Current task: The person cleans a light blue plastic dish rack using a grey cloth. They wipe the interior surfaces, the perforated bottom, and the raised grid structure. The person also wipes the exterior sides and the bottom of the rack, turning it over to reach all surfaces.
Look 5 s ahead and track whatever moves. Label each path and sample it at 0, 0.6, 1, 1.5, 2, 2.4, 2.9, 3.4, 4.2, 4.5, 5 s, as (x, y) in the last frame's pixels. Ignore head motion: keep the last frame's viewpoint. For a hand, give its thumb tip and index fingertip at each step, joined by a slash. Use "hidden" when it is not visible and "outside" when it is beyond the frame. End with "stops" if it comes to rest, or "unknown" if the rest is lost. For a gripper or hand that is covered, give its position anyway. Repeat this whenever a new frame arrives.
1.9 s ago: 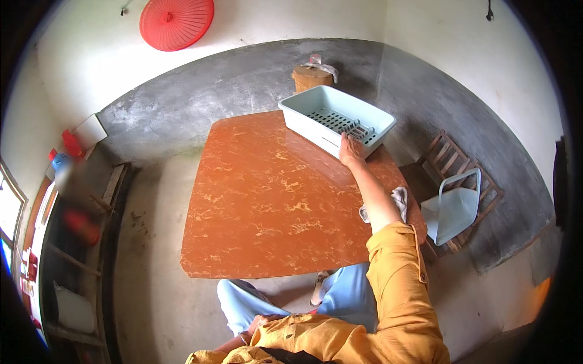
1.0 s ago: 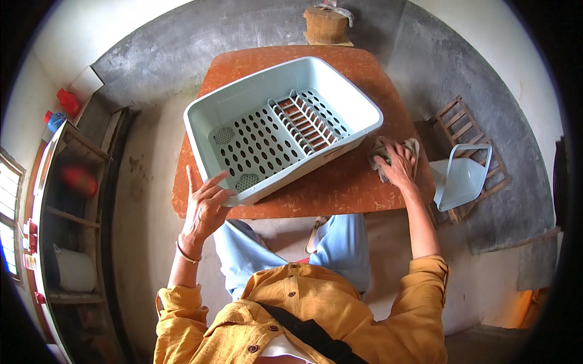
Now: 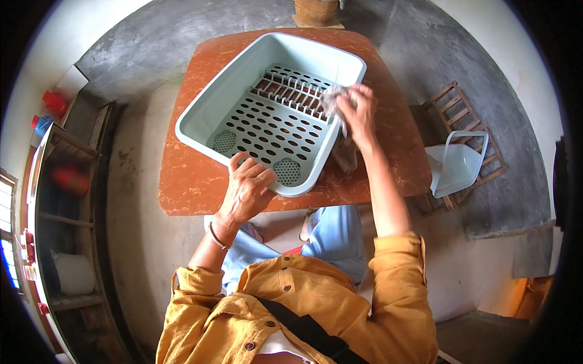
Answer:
light blue plastic dish rack: (273, 114) (272, 110) (272, 112) (242, 108) (243, 99) (234, 114) (234, 120) (220, 125) (217, 135) (216, 139) (215, 140)
grey cloth: (337, 107) (321, 141) (353, 87) (300, 139) (336, 126) (301, 147) (310, 119) (292, 139) (257, 158) (315, 105) (283, 165)
left hand: (270, 187)/(272, 182) (272, 189)/(274, 185) (271, 214)/(255, 185) (302, 156)/(276, 146) (291, 150)/(263, 147) (292, 190)/(273, 183) (240, 174)/(228, 160) (263, 200)/(236, 193) (249, 212)/(237, 200) (229, 216)/(220, 206) (259, 201)/(246, 170)
right hand: (338, 101)/(342, 95) (323, 137)/(324, 126) (353, 77)/(355, 73) (302, 140)/(311, 132) (332, 105)/(329, 109) (305, 136)/(309, 130) (319, 104)/(325, 101) (294, 119)/(296, 114) (267, 149)/(272, 139) (325, 89)/(330, 87) (295, 169)/(305, 160)

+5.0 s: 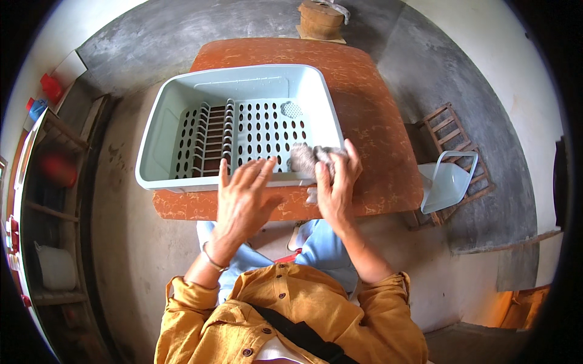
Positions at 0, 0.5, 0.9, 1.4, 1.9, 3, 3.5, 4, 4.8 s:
light blue plastic dish rack: (240, 127) (247, 134) (245, 136) (242, 136) (243, 139) (254, 149) (248, 149) (245, 152) (240, 147)
grey cloth: (308, 160) (323, 117) (339, 98) (265, 182) (280, 182) (269, 196) (247, 187) (280, 186) (252, 199)
left hand: (281, 195)/(273, 160) (280, 198)/(258, 190) (277, 198)/(257, 190) (254, 187)/(223, 141) (262, 193)/(221, 136) (228, 187)/(196, 150) (214, 179)/(188, 141) (211, 176)/(190, 135) (201, 173)/(184, 135)
right hand: (320, 165)/(329, 158) (332, 107)/(334, 101) (353, 80)/(354, 78) (260, 148)/(259, 157) (279, 189)/(268, 188) (286, 217)/(282, 220) (239, 220)/(246, 214) (306, 187)/(315, 188) (260, 229)/(273, 201)

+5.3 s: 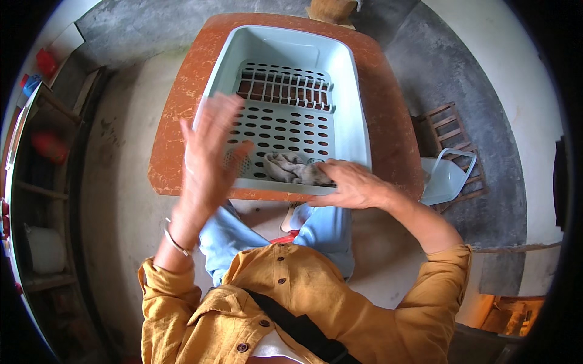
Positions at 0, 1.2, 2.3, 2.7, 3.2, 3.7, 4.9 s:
light blue plastic dish rack: (284, 111) (250, 102) (235, 104) (230, 99) (234, 98) (243, 102) (255, 94)
grey cloth: (293, 169) (272, 149) (270, 129) (226, 155) (225, 133) (283, 146) (245, 117)
left hand: (250, 146)/(238, 100) (228, 140)/(230, 140) (207, 142)/(211, 148) (176, 110)/(182, 109) (208, 153)/(188, 115) (207, 149)/(191, 130) (196, 119)/(189, 94)
right hand: (312, 203)/(321, 168) (309, 148)/(305, 145) (271, 177)/(277, 170) (241, 171)/(229, 152) (226, 131)/(245, 142) (280, 142)/(296, 143) (238, 117)/(251, 125)

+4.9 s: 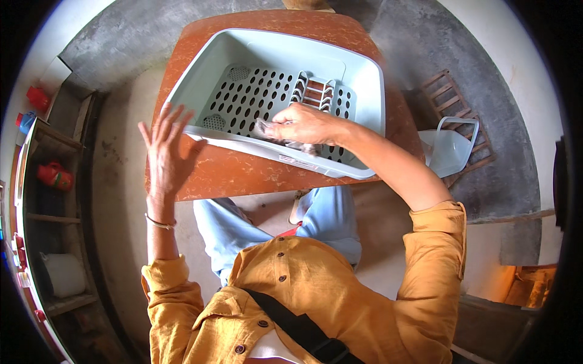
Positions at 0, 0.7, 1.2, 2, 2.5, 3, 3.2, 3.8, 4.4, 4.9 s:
light blue plastic dish rack: (281, 100) (280, 98) (282, 93) (278, 90) (275, 86) (275, 81) (271, 78) (256, 77) stops
grey cloth: (271, 132) (304, 143) (306, 142) (337, 103) (337, 117) (321, 123) (337, 113) (311, 34) (307, 49) (324, 60)
left hand: (205, 142)/(191, 110) (283, 155)/(253, 107) (282, 148)/(259, 105) (306, 171)/(281, 146) (300, 168)/(276, 146) (318, 160)/(290, 143) (337, 155)/(307, 144) (291, 146)/(259, 131) (294, 148)/(255, 146) (294, 145)/(255, 144)
right hand: (265, 134)/(279, 141) (297, 136)/(312, 149) (329, 155)/(337, 160) (357, 118)/(357, 117) (341, 134)/(345, 129) (332, 151)/(335, 149) (351, 111)/(357, 113) (303, 13)/(309, 7) (320, 53)/(310, 43) (330, 73)/(333, 72)

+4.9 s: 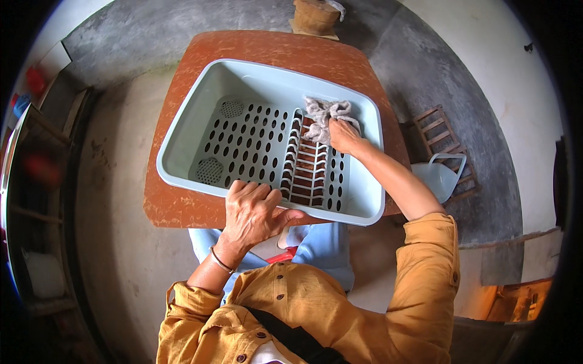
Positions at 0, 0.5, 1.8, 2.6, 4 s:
light blue plastic dish rack: (271, 144) (272, 141) (269, 150) (256, 154) (246, 147)
grey cloth: (326, 118) (327, 155) (338, 144) (330, 142) (329, 143)
left hand: (304, 213)/(269, 210) (303, 212)/(267, 209) (186, 148)/(184, 105) (184, 163)/(177, 118) (179, 154)/(166, 110)
right hand: (332, 132)/(334, 130) (338, 149)/(344, 163) (338, 95)/(343, 93) (327, 122)/(325, 118) (329, 119)/(333, 119)

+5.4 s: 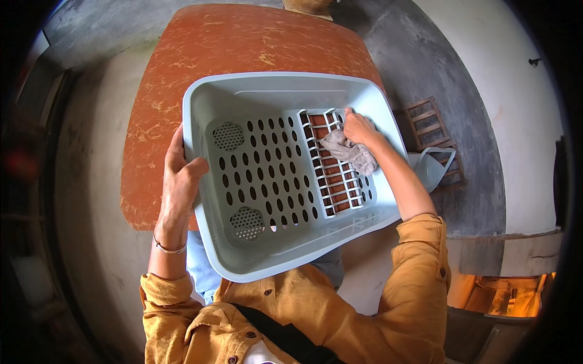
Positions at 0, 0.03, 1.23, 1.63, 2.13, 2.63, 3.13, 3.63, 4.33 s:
light blue plastic dish rack: (287, 171) (290, 173) (287, 166) (295, 171) (299, 172) (299, 175) (300, 171) stops
grey cloth: (349, 151) (349, 151) (351, 156) (351, 145) (339, 135) (337, 133) (336, 135) (337, 131) (331, 129)
left hand: (207, 164)/(204, 119) (206, 164)/(204, 119) (203, 150)/(203, 109) (223, 182)/(200, 144) (246, 126)/(243, 82) (250, 129)/(253, 107) (249, 122)/(248, 102) stops
right hand: (349, 125)/(350, 124) (348, 124)/(349, 123) (351, 134)/(352, 137) (358, 125)/(351, 111) (341, 113)/(339, 111) (334, 105)/(331, 105) (333, 109)/(332, 107) (336, 105)/(323, 98) (332, 104)/(329, 104)

